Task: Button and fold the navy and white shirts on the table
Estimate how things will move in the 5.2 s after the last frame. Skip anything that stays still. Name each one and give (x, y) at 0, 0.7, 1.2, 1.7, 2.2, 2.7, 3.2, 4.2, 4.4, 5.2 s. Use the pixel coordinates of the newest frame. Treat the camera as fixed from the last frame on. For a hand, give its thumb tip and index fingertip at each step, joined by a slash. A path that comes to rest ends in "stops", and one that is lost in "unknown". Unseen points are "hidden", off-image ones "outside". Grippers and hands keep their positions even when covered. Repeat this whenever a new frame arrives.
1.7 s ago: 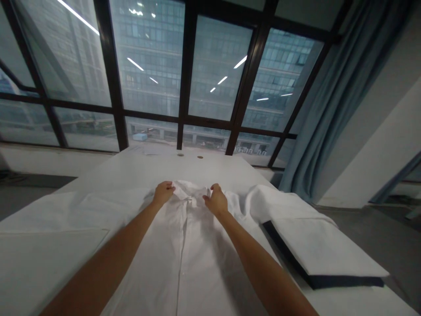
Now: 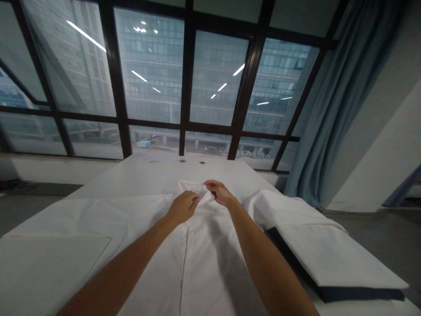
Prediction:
white button-up shirt: (186, 258) (187, 262) (187, 258) (187, 258) (188, 256) (188, 247) (187, 248) (186, 256) (186, 259) (186, 247)
left hand: (195, 199)/(199, 201) (206, 208)/(202, 207) (202, 207)/(203, 205) (200, 204)/(199, 201) (193, 192)/(200, 194) (181, 186)/(179, 188) (177, 191)/(176, 188) (137, 199)/(140, 195) (127, 205)/(123, 199) (180, 185)/(179, 185)

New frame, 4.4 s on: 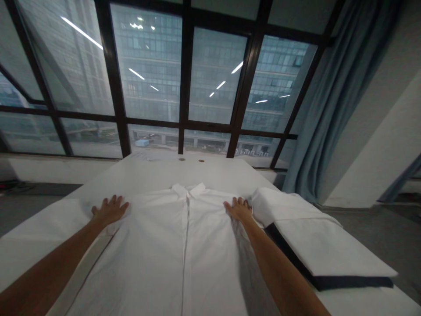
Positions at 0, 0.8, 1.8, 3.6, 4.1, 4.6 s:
white button-up shirt: (187, 255) (187, 243) (188, 240) (187, 251) stops
left hand: (128, 203)/(123, 197) (180, 183)/(179, 183) (179, 180)/(179, 175) unknown
right hand: (226, 203)/(235, 199) (200, 182)/(200, 184) (204, 181)/(203, 177) (190, 204)/(189, 206) stops

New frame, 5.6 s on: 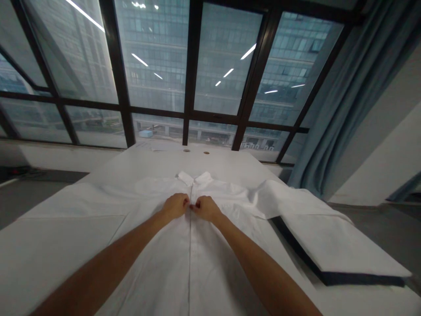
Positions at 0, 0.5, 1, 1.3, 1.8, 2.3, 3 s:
white button-up shirt: (191, 243) (190, 258) (191, 259) (191, 259) (191, 260) (191, 261) (190, 264)
left hand: (186, 204)/(188, 205) (189, 217)/(193, 219) (193, 218)/(189, 222) (195, 214)/(189, 222) (194, 214)/(191, 223) (193, 215)/(193, 223) (192, 218)/(189, 225)
right hand: (193, 207)/(196, 208) (197, 224)/(197, 224) (198, 216)/(196, 224) (195, 217)/(193, 223) (195, 218)/(193, 222) (197, 217)/(194, 222) (197, 216)/(196, 224)

